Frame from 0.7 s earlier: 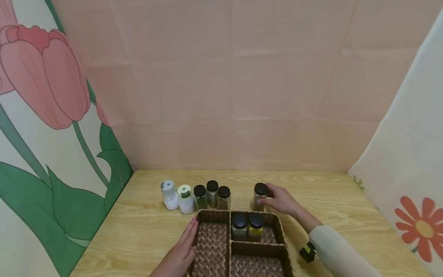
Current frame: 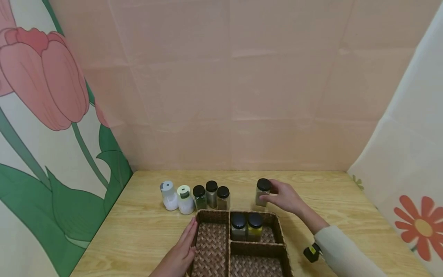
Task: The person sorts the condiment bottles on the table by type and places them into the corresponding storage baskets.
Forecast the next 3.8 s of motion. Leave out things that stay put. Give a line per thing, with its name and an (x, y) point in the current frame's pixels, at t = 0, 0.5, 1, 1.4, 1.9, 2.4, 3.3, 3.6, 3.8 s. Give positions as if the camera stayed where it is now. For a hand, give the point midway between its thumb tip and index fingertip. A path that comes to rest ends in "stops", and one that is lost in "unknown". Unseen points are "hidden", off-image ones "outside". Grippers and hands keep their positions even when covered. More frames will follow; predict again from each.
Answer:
black-lidded glass spice jar: (262, 192) (263, 191) (265, 190) (264, 190) (264, 192) (266, 196) (270, 202) (271, 204) (272, 205)
right hand: (272, 191) (272, 190) (273, 189) (273, 190) (273, 190) (275, 194) (278, 200) stops

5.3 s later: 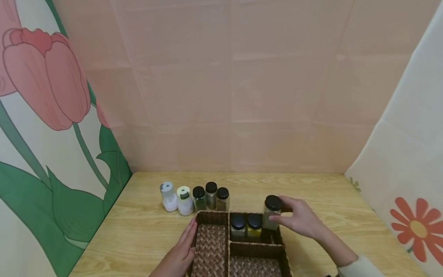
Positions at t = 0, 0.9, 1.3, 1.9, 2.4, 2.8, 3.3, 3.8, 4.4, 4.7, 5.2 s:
black-lidded glass spice jar: (271, 212) (271, 216) (271, 219) (270, 221) (270, 222) (270, 224) (270, 225) stops
right hand: (280, 209) (279, 213) (278, 216) (278, 219) (278, 221) (278, 221) (279, 221) (277, 225) stops

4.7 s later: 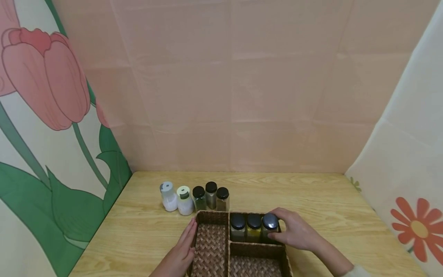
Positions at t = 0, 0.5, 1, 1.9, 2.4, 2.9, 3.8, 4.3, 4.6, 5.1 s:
right hand: (276, 227) (278, 227) (278, 229) (277, 228) (277, 228) (276, 225) (279, 223) (272, 213) (273, 215) (286, 231)

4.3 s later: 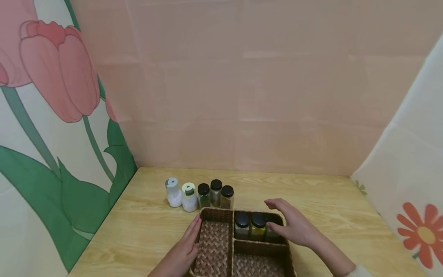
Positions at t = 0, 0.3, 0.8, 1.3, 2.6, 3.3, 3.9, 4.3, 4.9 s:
left hand: (212, 230) (213, 229) (213, 227) (209, 221) (179, 189) (180, 185) (182, 184) (183, 185) (185, 188)
right hand: (276, 212) (278, 214) (290, 231) (291, 246) stops

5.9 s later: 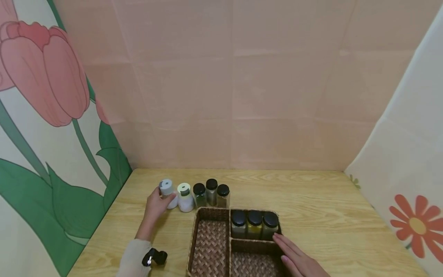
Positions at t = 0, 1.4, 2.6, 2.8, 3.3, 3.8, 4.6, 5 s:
white shaker with pale blue cap: (168, 194) (165, 188) (179, 193) (183, 194) (188, 196) (194, 198) (202, 204) (204, 206)
left hand: (180, 190) (179, 184) (194, 188) (197, 189) (202, 191) (208, 194) (217, 198) (220, 203)

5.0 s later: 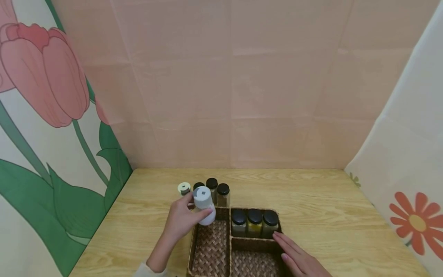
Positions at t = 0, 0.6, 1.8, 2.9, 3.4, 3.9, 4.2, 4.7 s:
white shaker with pale blue cap: (204, 205) (208, 210) (211, 218) (212, 221) stops
left hand: (220, 202) (222, 205) (226, 214) (228, 217) (228, 218) (229, 220) stops

